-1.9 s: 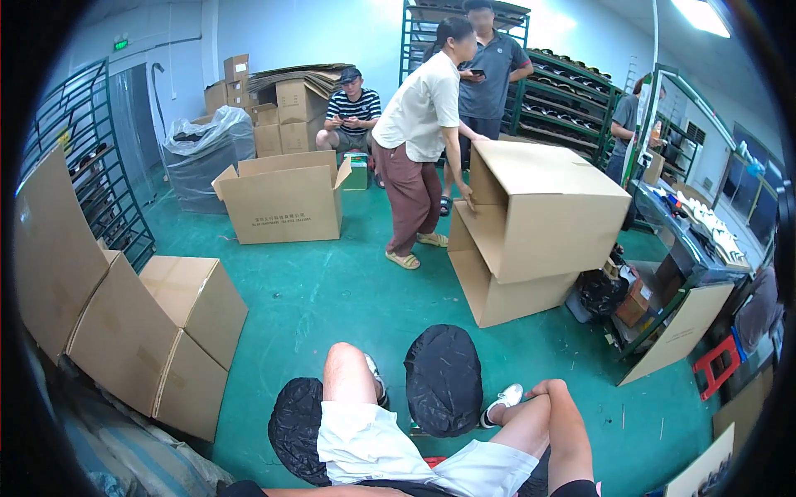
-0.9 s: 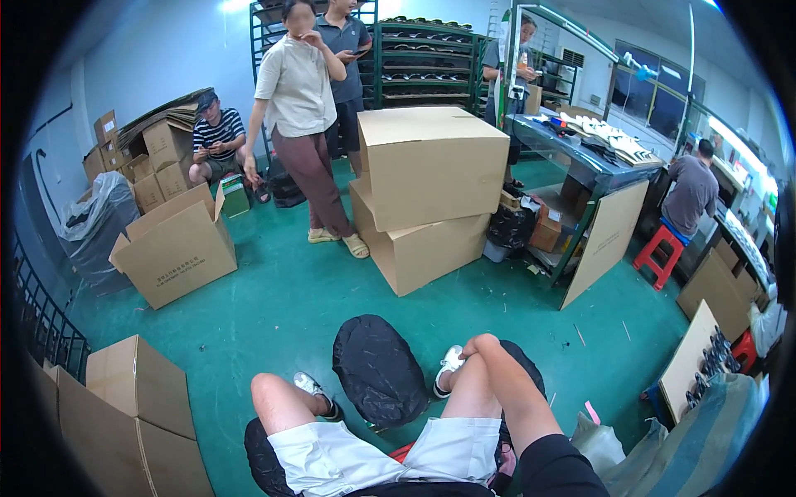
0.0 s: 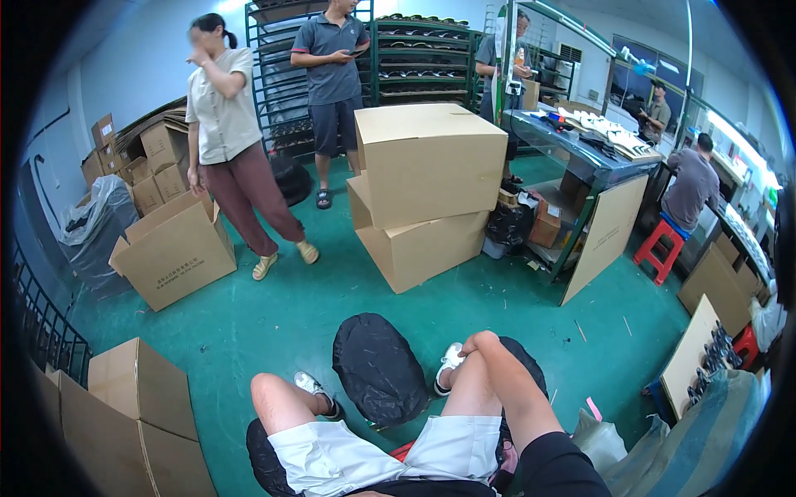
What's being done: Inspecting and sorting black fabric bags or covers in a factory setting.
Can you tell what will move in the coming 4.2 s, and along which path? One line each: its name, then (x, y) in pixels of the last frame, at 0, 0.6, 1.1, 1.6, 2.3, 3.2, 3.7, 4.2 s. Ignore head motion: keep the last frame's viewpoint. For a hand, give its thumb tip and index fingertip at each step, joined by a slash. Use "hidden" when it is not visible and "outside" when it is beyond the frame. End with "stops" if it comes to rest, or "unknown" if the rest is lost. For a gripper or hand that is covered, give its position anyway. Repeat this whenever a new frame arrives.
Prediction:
black fabric cover: (265, 457) (265, 457) (265, 457) (265, 457) (286, 457) (286, 454) (293, 450) (286, 451)
left hand: outside outside outside outside (312, 463)/(285, 472) (326, 471)/(315, 467) (327, 481)/(331, 488) (329, 487)/(324, 488)

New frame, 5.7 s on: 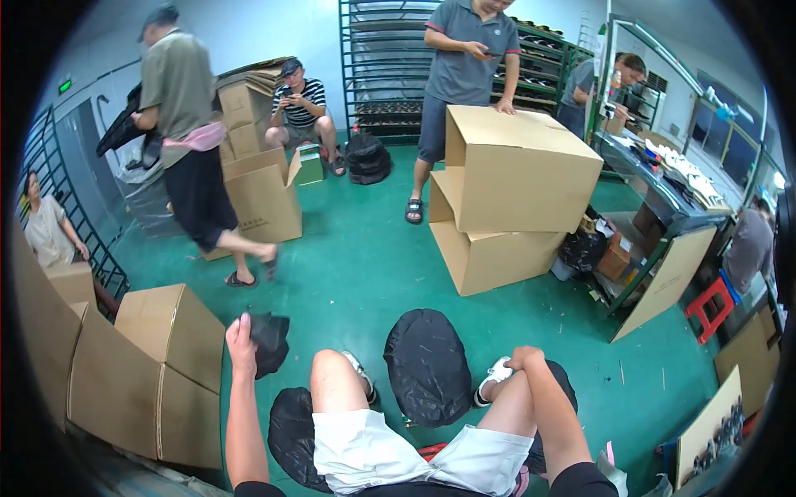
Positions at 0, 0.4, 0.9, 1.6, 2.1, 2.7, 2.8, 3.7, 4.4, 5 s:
black fabric cover: (267, 342) (430, 319) (450, 320) (456, 309) (435, 311) (438, 284) (436, 292) (450, 290) (442, 289) (451, 298)
left hand: (246, 315)/(247, 333) (430, 300)/(409, 314) (438, 351)/(432, 351) (420, 286)/(423, 282) (412, 290)/(432, 297) (376, 276)/(406, 263) (387, 284)/(408, 269) (403, 276)/(417, 273) (391, 265)/(412, 268) (413, 286)/(422, 279)
right hand: (505, 366)/(517, 359) (469, 302)/(442, 319) (452, 303)/(449, 285) (483, 305)/(472, 288) (490, 296)/(473, 288) (515, 271)/(490, 252) (518, 273)/(490, 255) (521, 271)/(500, 259) (503, 273)/(486, 267) (500, 280)/(492, 266)

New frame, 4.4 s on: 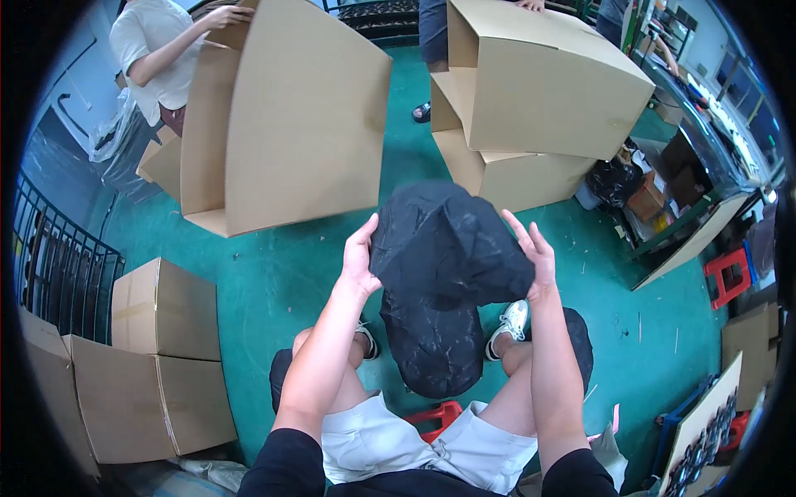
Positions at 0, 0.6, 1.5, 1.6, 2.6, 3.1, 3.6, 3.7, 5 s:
black fabric cover: (448, 245) (460, 255) (444, 253) (445, 254) (451, 251) (434, 231) (440, 281) (429, 295) (441, 312)
left hand: (374, 214)/(404, 215) (408, 241)/(419, 228) (404, 233)/(407, 222) (412, 239)/(411, 225) (392, 226)/(400, 231) (384, 205)/(384, 195) (401, 287)/(402, 295) (384, 321)/(383, 327) (416, 347)/(412, 350)
right hand: (533, 226)/(508, 210) (529, 236)/(516, 209) (501, 243)/(502, 213) (500, 243)/(499, 215) (499, 235)/(498, 217) (490, 202)/(491, 195) (491, 276)/(488, 272) (469, 311)/(469, 305) (558, 291)/(562, 286)

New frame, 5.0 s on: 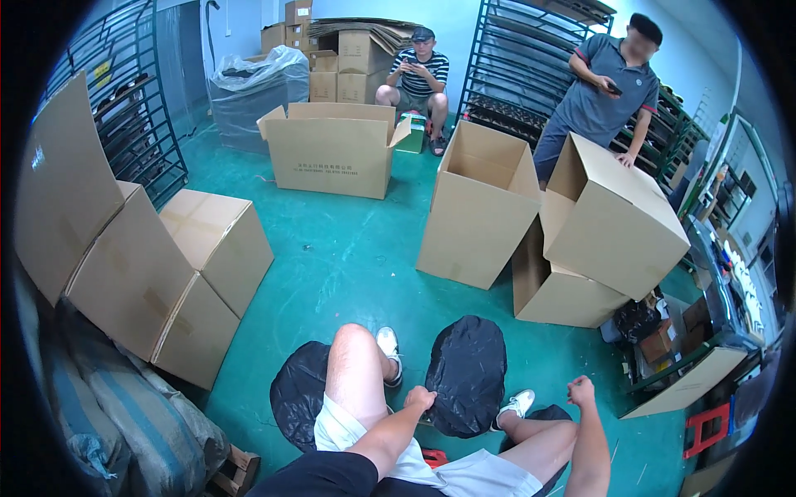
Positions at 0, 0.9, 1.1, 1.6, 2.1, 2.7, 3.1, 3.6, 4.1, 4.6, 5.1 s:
black fabric cover: (466, 374) (479, 390) stops
black fabric cover: (300, 393) (300, 393) (300, 393) (316, 374) (314, 380) (319, 372) (319, 374) (318, 373) (392, 271) (551, 323) (571, 293)
left hand: (434, 393)/(427, 396) (343, 333)/(340, 333) (341, 405)/(322, 397) (347, 393)/(334, 395) (331, 388)/(322, 389) (332, 373)/(298, 375) (320, 375)/(316, 378) (299, 343)/(295, 348) (361, 249)/(353, 260) (497, 304)/(487, 307) (500, 308)/(495, 313)
right hand: (566, 386)/(570, 384) (569, 430)/(571, 432) (568, 418)/(571, 423) (553, 411)/(551, 420) (548, 418)/(564, 420) (544, 421)/(560, 422) (543, 420)/(558, 423) (539, 414)/(551, 412) (534, 407)/(545, 405) (531, 333)/(512, 330) (530, 331)/(530, 314)

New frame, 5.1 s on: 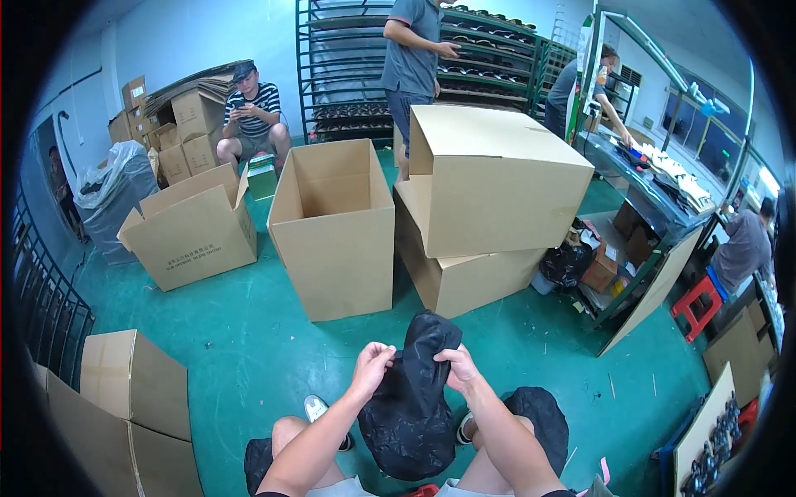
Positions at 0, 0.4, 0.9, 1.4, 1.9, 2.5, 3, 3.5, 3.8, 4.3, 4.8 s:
black fabric cover: (424, 362) (420, 397) (434, 386) (436, 367) (419, 370) (420, 350) (416, 364) (421, 357) (424, 352) (420, 361) (421, 363)
left hand: (392, 347)/(391, 352) (397, 350)/(413, 350) (384, 346)/(427, 356) (392, 353)/(409, 333) (358, 344)/(377, 338) (341, 361)/(365, 337) (363, 349)/(374, 344) (367, 350)/(350, 325) (367, 345)/(367, 325) (363, 344)/(341, 326) (380, 353)/(357, 320)
right hand: (437, 358)/(430, 338) (453, 378)/(431, 359) (509, 354)/(473, 346) (495, 350)/(482, 340) (496, 356)/(463, 343) (492, 338)/(466, 331) (487, 329)/(455, 331) (471, 342)/(454, 334) (472, 338)/(456, 332) (476, 332)/(455, 329) (479, 329)/(457, 326)

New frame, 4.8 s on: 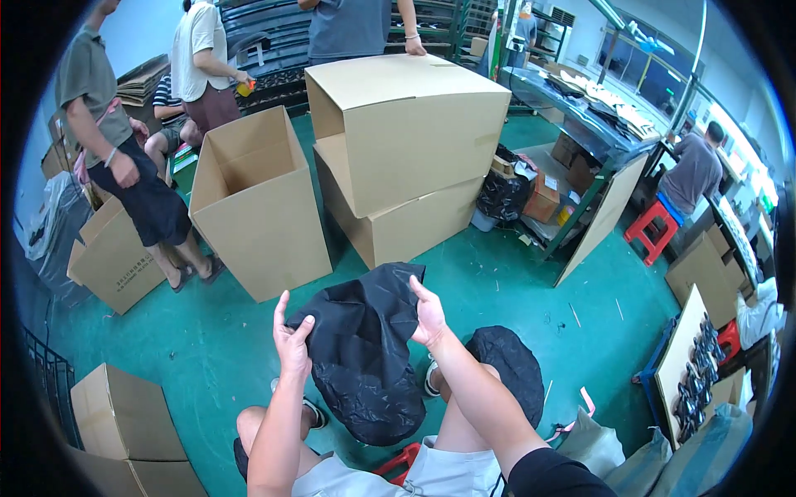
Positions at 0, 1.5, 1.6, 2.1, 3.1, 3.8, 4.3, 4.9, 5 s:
black fabric cover: (358, 323) (349, 314) (352, 319) (356, 315) (332, 299) (374, 374) (361, 377) (366, 370) (370, 368)
left hand: (315, 321)/(287, 291) (291, 309)/(292, 300) (287, 309)/(289, 300) (287, 308)/(286, 299) (276, 293)/(269, 288) (353, 405)/(343, 410) (350, 414)/(347, 422) (353, 417)/(355, 418) (357, 415)/(360, 416)
right hand: (412, 277)/(388, 276) (395, 287)/(384, 282) (406, 279)/(390, 281) (416, 277)/(397, 282) (384, 271)/(368, 271) (427, 378)/(425, 383) (413, 390)/(416, 396) (422, 368)/(427, 371) (441, 346)/(447, 347)

